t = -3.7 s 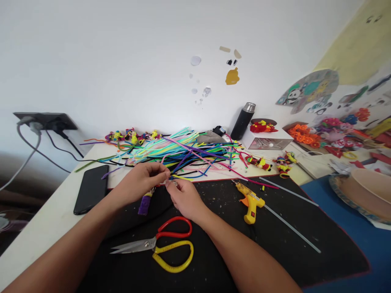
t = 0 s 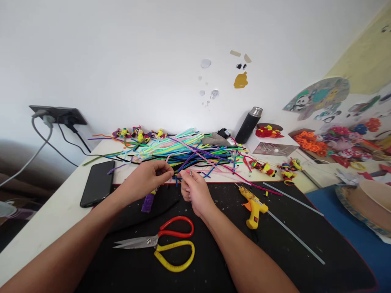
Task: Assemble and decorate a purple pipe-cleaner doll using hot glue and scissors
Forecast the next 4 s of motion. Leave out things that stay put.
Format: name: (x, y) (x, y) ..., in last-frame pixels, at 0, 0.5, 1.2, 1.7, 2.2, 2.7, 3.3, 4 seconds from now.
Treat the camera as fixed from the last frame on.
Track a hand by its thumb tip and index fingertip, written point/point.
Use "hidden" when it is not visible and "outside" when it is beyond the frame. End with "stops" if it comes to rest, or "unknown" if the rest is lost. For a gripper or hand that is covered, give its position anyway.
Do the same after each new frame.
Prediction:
short black pipe-cleaner piece: (175, 175) (177, 175) (176, 177) (176, 175) (175, 177) (175, 177) (174, 176) (172, 184)
left hand: (176, 173)/(171, 179) (178, 174)/(175, 175) (175, 176)/(173, 178) (174, 175)/(173, 177) (173, 178)/(172, 181) (171, 177)/(171, 181) (173, 175)/(171, 178) (170, 186)/(167, 189)
right hand: (180, 169)/(180, 177) (180, 171)/(185, 177) (178, 173)/(183, 179) (178, 172)/(184, 179) (175, 177)/(184, 181) (176, 176)/(185, 181) (174, 176)/(183, 181) (177, 174)/(182, 179)

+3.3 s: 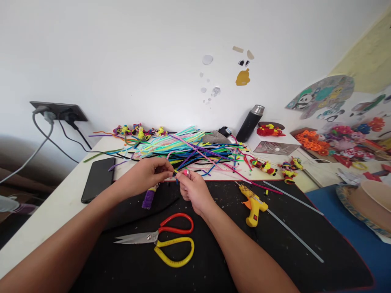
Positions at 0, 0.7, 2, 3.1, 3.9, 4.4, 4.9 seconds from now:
short black pipe-cleaner piece: (174, 173) (172, 181) hidden hidden hidden hidden hidden
left hand: (173, 173)/(172, 176) (170, 184)/(167, 187) (166, 175)/(166, 179) (167, 172)/(166, 177) (170, 182)/(170, 184) (170, 170)/(167, 174) (171, 167)/(167, 172)
right hand: (175, 173)/(183, 179) (177, 171)/(182, 176) (179, 170)/(186, 176) (178, 170)/(184, 175) (175, 172)/(180, 177) (174, 172)/(180, 177) (177, 171)/(177, 173)

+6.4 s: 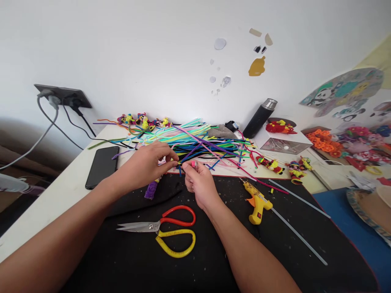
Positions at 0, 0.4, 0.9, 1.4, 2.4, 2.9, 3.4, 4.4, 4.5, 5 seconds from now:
pink lighter: (194, 164) (193, 165) (191, 165) (188, 167) (186, 171) (182, 173) stops
left hand: (177, 161)/(176, 163) (178, 164)/(176, 168) (176, 159)/(173, 164) (174, 157)/(172, 163) (177, 162)/(173, 167) (180, 165)/(177, 169) (179, 167)/(177, 169) (180, 168)/(175, 172) (180, 169)/(175, 172) (184, 171)/(176, 175)
right hand: (182, 163)/(186, 168) (181, 163)/(186, 168) (181, 162)/(186, 170) (181, 162)/(181, 176) (174, 165)/(182, 182) (173, 173)/(182, 185) stops

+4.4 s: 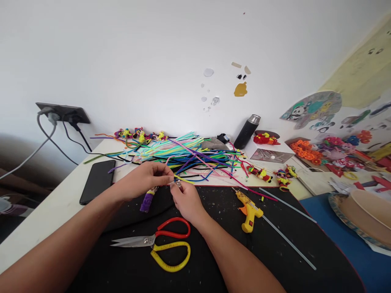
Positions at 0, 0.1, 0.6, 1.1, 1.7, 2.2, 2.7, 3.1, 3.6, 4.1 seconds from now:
pink lighter: (178, 185) (178, 185) (178, 186) (178, 182) (187, 176) (185, 177) (190, 175) (189, 175) (188, 175) (191, 174)
left hand: (175, 180)/(171, 183) (175, 180)/(170, 184) (179, 183)/(171, 187) (176, 177)/(169, 182) (175, 177)/(168, 181) (175, 179)/(169, 182) (166, 187)/(166, 192) (169, 192)/(167, 196) (170, 191)/(170, 194) (176, 189)/(177, 192)
right hand: (171, 183)/(178, 194) (171, 184)/(178, 195) (170, 186)/(178, 196) (168, 180)/(175, 190) (177, 174)/(181, 180) (174, 177)/(178, 181) (179, 173)/(183, 179) (178, 174)/(182, 179) (178, 175)/(182, 180) (180, 173)/(184, 178)

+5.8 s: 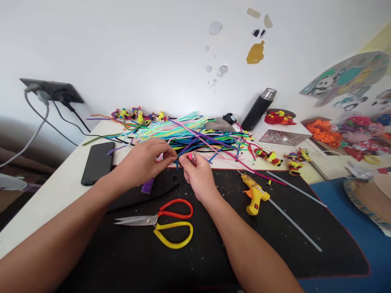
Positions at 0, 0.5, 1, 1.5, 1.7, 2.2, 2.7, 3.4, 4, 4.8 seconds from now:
pink lighter: (191, 157) (191, 158) (190, 158) (182, 163) (181, 165) (178, 169) (179, 168) (179, 169) (180, 165) (182, 161)
short black pipe-cleaner piece: (178, 158) (178, 159) (177, 156) (172, 154) (172, 156) (176, 161) (176, 162) (175, 163) (173, 160) (168, 155)
left hand: (175, 157)/(172, 160) (175, 158)/(174, 161) (175, 156)/(171, 160) (171, 152)/(168, 157) (172, 153)/(168, 158) (176, 160)/(172, 164) (177, 162)/(173, 165) (178, 166)/(173, 168) (174, 159)/(169, 164) (169, 154)/(163, 158)
right hand: (178, 155)/(183, 162) (179, 155)/(183, 161) (178, 155)/(183, 162) (171, 157)/(177, 173) unknown

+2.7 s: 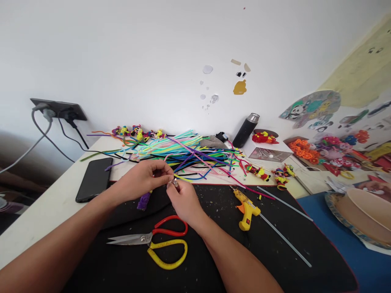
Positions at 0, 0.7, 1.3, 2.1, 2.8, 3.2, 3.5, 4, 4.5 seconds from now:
pink lighter: (175, 184) (176, 184) (177, 181) (178, 177) (202, 182) (205, 184) stops
short black pipe-cleaner piece: (173, 178) (173, 179) (170, 176) (166, 171) (165, 175) hidden hidden hidden hidden
left hand: (175, 178)/(170, 181) (175, 181)/(170, 184) (172, 175)/(166, 179) (167, 170)/(161, 174) (163, 176)/(161, 180) (164, 187)/(165, 189) (169, 192)/(170, 197) (173, 191)/(173, 195) (165, 182)/(167, 185)

